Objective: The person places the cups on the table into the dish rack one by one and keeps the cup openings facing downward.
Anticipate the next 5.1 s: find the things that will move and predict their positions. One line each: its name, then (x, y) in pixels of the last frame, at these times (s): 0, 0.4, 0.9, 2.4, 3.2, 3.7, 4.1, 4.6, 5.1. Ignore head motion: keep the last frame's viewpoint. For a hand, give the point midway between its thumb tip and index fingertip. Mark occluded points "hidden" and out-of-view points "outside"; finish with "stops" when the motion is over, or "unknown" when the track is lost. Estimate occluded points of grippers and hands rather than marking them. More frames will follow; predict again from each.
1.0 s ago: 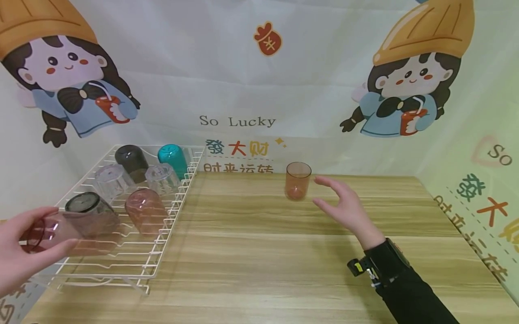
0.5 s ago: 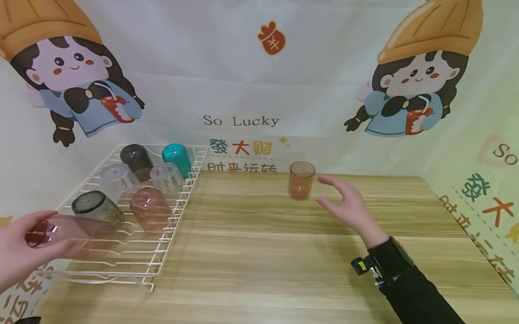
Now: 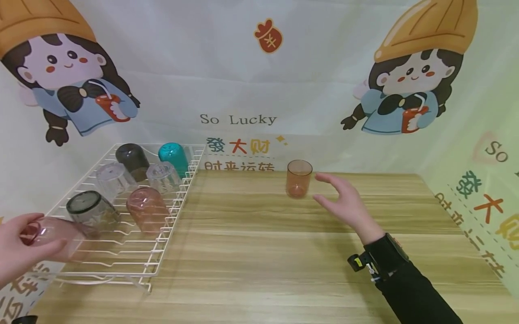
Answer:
pink translucent cup: (58, 238) (61, 241) (65, 243) (68, 243) stops
left hand: (62, 222) (61, 224) (59, 227) (66, 219) (61, 206) (64, 202) (70, 200) (80, 199) (95, 199)
right hand: (305, 184) (305, 183) (301, 175) (294, 172) (291, 172) (288, 172) stops

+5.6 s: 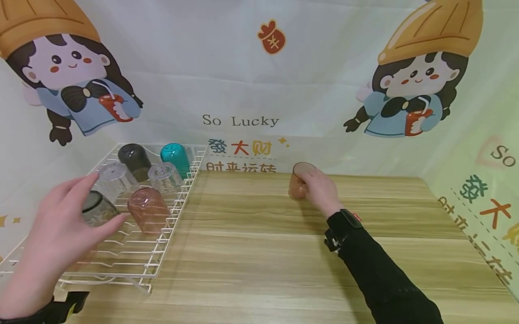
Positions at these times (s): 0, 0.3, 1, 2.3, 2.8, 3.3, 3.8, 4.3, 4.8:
amber-pink translucent tumbler: (302, 181) (304, 181) (303, 180) (285, 176) (277, 176) (271, 176) (264, 179) (257, 185) (256, 187)
left hand: (117, 192) (127, 187) (149, 184) (193, 184) (209, 185) (222, 184) (232, 184) (238, 185) (240, 187)
right hand: (292, 181) (296, 181) (294, 183) (282, 185) (278, 185) (276, 186) (274, 189) (269, 193) (268, 194)

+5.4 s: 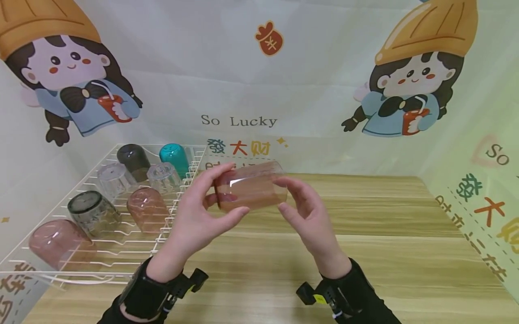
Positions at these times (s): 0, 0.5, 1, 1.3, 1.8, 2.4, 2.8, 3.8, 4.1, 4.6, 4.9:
amber-pink translucent tumbler: (251, 186) (243, 186) (231, 182) (218, 181) (197, 180) (180, 186) (165, 189) (137, 206) (126, 212) (119, 222) (120, 227)
left hand: (236, 187) (227, 184) (216, 182) (204, 181) (186, 179) (172, 182) (162, 184) (138, 198) (132, 203) (126, 213) (126, 218)
right hand: (271, 190) (277, 190) (283, 192) (287, 194) (292, 195) (301, 197) (305, 199) (315, 202) (318, 203) (328, 204) (335, 204)

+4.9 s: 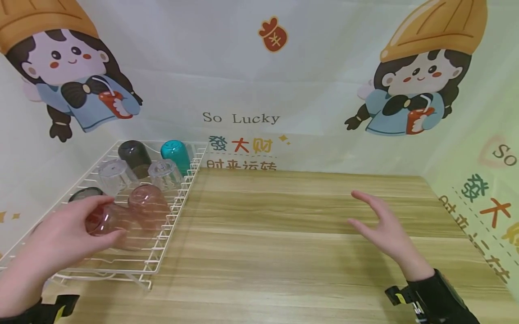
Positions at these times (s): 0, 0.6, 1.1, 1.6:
amber-pink translucent tumbler: (121, 224) (123, 227) (128, 234) (132, 238)
left hand: (127, 215) (126, 219) (131, 224) (134, 227)
right hand: (337, 204) (347, 204) stops

